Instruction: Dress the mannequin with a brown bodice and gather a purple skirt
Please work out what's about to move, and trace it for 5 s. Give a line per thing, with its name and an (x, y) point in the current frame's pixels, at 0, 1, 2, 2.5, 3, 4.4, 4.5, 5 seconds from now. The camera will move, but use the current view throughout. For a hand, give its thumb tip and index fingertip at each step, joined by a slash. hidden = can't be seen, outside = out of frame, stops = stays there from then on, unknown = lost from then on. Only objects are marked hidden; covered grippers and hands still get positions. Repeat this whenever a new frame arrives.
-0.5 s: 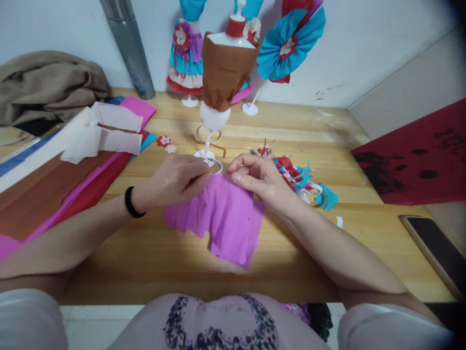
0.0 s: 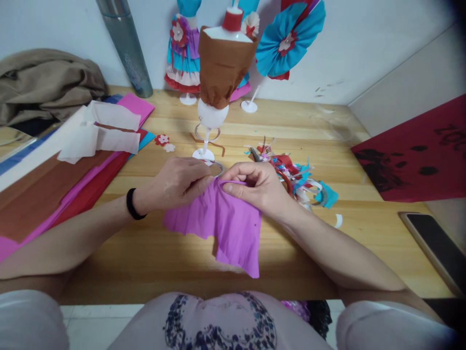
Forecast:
right hand: (219, 187)/(221, 186) (221, 186)/(228, 185) (219, 184)/(232, 185) (219, 186)/(225, 181) (219, 188)/(223, 187) stops

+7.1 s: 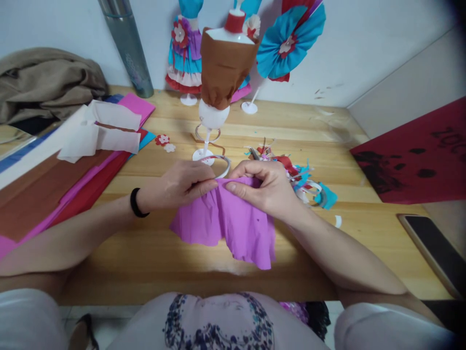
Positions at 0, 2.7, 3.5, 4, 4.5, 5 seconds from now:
purple crepe paper skirt: (226, 219) (241, 187) (247, 192) (249, 198) (234, 207) (238, 213)
right hand: (223, 184)/(228, 188) (259, 148)/(263, 149) (263, 144)/(262, 147) (261, 148)/(262, 150) (242, 166)/(242, 163) (235, 170)/(235, 169)

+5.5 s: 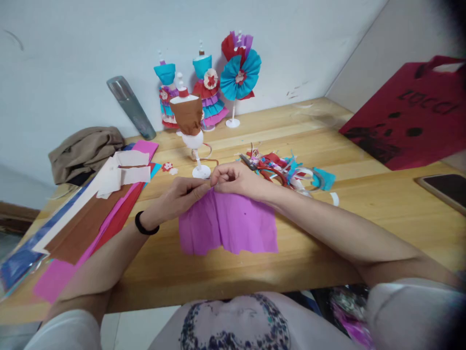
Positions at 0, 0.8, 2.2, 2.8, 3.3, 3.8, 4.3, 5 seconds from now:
purple crepe paper skirt: (227, 221) (229, 234) (229, 240) (228, 240) (230, 245) stops
thin white tape ring: hidden hidden (198, 195) (196, 193) (212, 200) (212, 201) (213, 204) (213, 205)
left hand: (210, 187)/(193, 199) (207, 199)/(193, 212) (206, 206)/(201, 217) (204, 207)/(205, 213) (215, 207)/(199, 219) (215, 206)/(200, 218) (217, 210)/(200, 222) (218, 213)/(203, 224)
right hand: (214, 190)/(214, 188) (209, 189)/(208, 196) (201, 188)/(200, 177) (206, 201)/(204, 173) (213, 204)/(235, 203) (216, 209)/(228, 209) (215, 213)/(228, 207) (220, 211)/(224, 202)

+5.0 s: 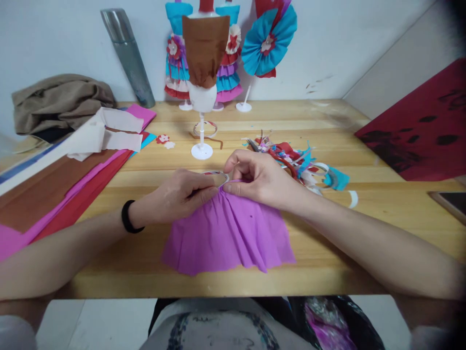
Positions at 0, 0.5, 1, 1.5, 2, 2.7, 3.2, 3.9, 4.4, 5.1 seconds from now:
purple crepe paper skirt: (228, 230) (230, 237) (227, 237) (227, 233) (228, 228) (228, 231) (230, 233) (230, 230) (230, 230) (230, 241)
thin white tape ring: (215, 179) (217, 181) (215, 178) (213, 176) (207, 169) (206, 172) (205, 171) (209, 173) (210, 174) (213, 176)
left hand: (220, 189)/(198, 201) (218, 175)/(198, 197) (217, 185)/(194, 198) (216, 186)/(193, 198) (213, 180)/(190, 194) (214, 183)/(192, 195) (211, 182)/(192, 195) (214, 185)/(197, 198) (216, 185)/(198, 199) (217, 188)/(192, 199)
right hand: (221, 189)/(227, 179) (212, 194)/(228, 192) (226, 174)/(227, 187) (216, 179)/(225, 179) (215, 183)/(232, 184) (218, 186)/(218, 187) (218, 186)/(217, 187) (218, 184)/(231, 184) (218, 184)/(232, 184) (220, 182)/(223, 183)

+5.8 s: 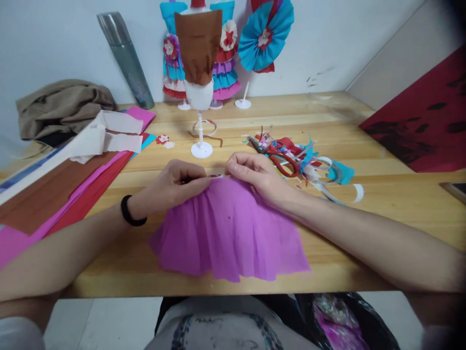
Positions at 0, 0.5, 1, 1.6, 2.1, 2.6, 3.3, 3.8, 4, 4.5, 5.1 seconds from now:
left hand: (214, 181)/(188, 194) (210, 181)/(186, 194) (210, 182)/(190, 195) (213, 184)/(192, 197) (216, 195)/(193, 203) (218, 187)/(194, 198) (213, 173)/(186, 187) (218, 181)/(191, 192) (217, 181)/(192, 190) (217, 182)/(195, 194) (218, 187)/(194, 196)
right hand: (221, 168)/(232, 177) (217, 184)/(228, 185) (218, 186)/(220, 189) (214, 186)/(231, 183) (218, 194)/(221, 195) (211, 194)/(217, 192) (214, 188)/(223, 186) (213, 189)/(221, 187) (213, 187)/(221, 187) (212, 185)/(226, 182) (217, 189)/(217, 190)

